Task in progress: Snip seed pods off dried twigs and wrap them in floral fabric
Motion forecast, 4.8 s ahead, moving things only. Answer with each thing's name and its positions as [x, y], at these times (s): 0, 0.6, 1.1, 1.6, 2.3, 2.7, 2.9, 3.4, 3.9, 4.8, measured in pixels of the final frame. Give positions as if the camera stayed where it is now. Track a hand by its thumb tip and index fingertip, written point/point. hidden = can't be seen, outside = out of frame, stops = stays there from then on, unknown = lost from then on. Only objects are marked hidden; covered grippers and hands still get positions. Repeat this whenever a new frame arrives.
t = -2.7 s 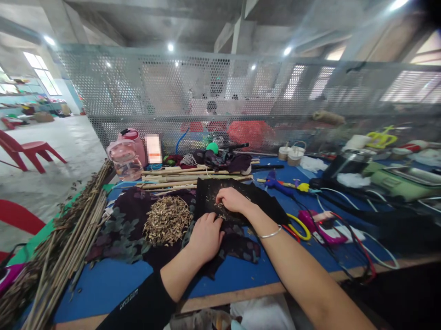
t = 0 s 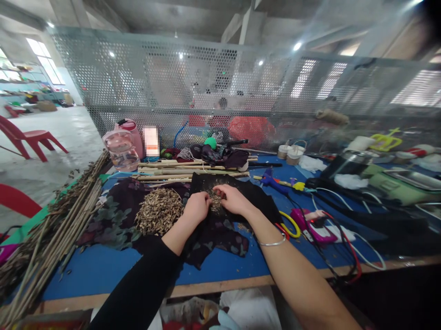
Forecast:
black cloth: [238, 193] [238, 193] [238, 193] [238, 193] [238, 193] [236, 196] [237, 197] [244, 198] [252, 198] [252, 200]
handful of dried seed pods: [216, 202] [216, 200] [213, 197] [211, 196] [157, 195] [159, 196] hidden hidden hidden hidden
left hand: [210, 200]/[210, 202] [214, 209]/[211, 200] [212, 205]/[214, 200] [211, 204]/[215, 191] [160, 181]/[165, 185] [168, 195]/[163, 186] [166, 198]/[159, 188] [182, 202]/[175, 191] [230, 232]/[234, 220] [159, 181]/[158, 172]
right hand: [224, 201]/[212, 191] [218, 209]/[214, 198] [218, 201]/[209, 196] [220, 189]/[211, 181] [203, 204]/[205, 196] [203, 202]/[204, 205] [211, 194]/[210, 198] [258, 203]/[254, 198] [228, 198]/[230, 196] [193, 195]/[189, 192]

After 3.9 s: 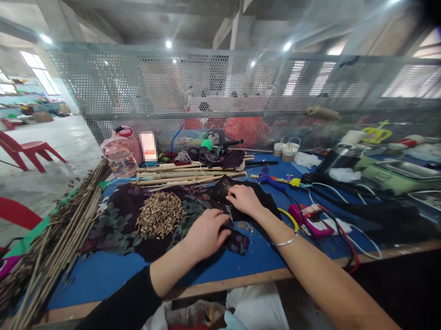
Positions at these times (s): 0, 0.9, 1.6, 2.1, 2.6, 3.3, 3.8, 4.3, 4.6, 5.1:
dark floral fabric: [167, 227] [167, 227] [160, 226] [174, 217] [173, 213] [178, 219] [174, 227] [174, 228] [171, 225] [188, 229]
pile of dried seed pods: [160, 215] [160, 215] [154, 215] [167, 207] [165, 205] [170, 208] [157, 211] [151, 213] [156, 212] [178, 217]
left hand: [230, 231]/[233, 218] [158, 185]/[156, 176] [140, 196]/[142, 192] [156, 186]/[157, 187] [150, 193]/[151, 191] [150, 202]/[146, 196] [142, 205]/[131, 191] [138, 207]/[137, 204] [152, 190]/[154, 193] [179, 210]/[176, 212]
right hand: [227, 197]/[229, 196] [192, 196]/[188, 194] [195, 195]/[195, 194] [211, 175]/[209, 174] [201, 248]/[201, 250] [197, 193]/[196, 196] [160, 219]/[158, 206] [165, 215]/[166, 194] [171, 200]/[175, 181] [193, 195]/[186, 192]

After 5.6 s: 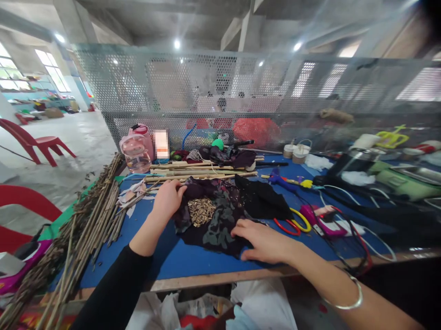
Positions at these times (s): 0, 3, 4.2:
dark floral fabric: [212, 218] [198, 212] [205, 202]
left hand: [185, 186]/[182, 189] [184, 202]/[190, 190] [199, 197]/[201, 196]
right hand: [242, 254]/[236, 242] [200, 189]/[199, 189] [212, 184]/[211, 181]

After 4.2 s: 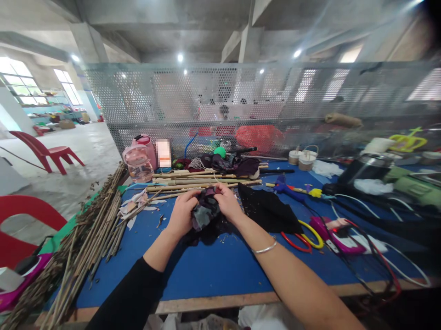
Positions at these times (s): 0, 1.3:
dark floral fabric: [206, 214] [204, 204]
left hand: [200, 209]/[202, 208] [181, 199]/[179, 203]
right hand: [213, 196]/[212, 192] [221, 189]/[221, 186]

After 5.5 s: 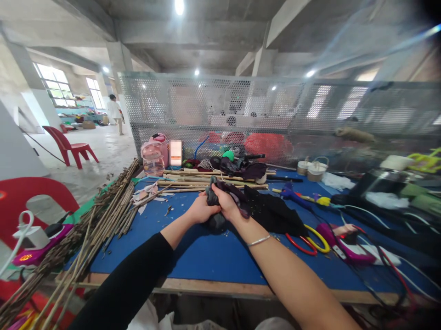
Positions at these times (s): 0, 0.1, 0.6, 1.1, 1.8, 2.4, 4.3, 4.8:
dark floral fabric: [218, 204] [216, 205] [212, 198] [203, 194] [205, 196] [205, 198] [199, 196] [200, 198]
left hand: [219, 209]/[219, 205] [220, 211]/[222, 206] [212, 194]/[211, 194] [202, 184]/[202, 193] [204, 185]/[206, 189] [201, 181]/[210, 187] [210, 204]/[209, 197] [211, 209]/[212, 197]

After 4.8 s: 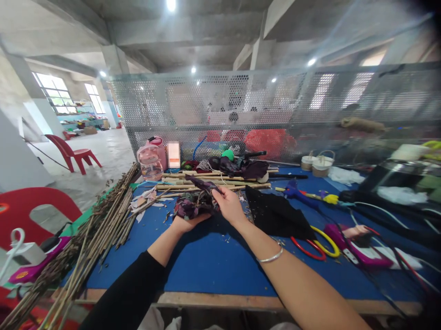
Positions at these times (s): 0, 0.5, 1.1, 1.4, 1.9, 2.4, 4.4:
dark floral fabric: [198, 204] [199, 211] [198, 213] [199, 213] [199, 213] [201, 218] [199, 222]
left hand: [211, 215]/[211, 202] [216, 225]/[219, 212] [216, 221]/[218, 210] [217, 223]/[219, 213] [216, 219]/[217, 214] [213, 224]/[215, 214] [211, 225]/[215, 216]
right hand: [216, 192]/[214, 198] [206, 213]/[208, 190] [203, 211]/[204, 206] [206, 215]/[204, 209] [207, 216]/[204, 208] [211, 239]/[219, 239] [202, 219]/[203, 219]

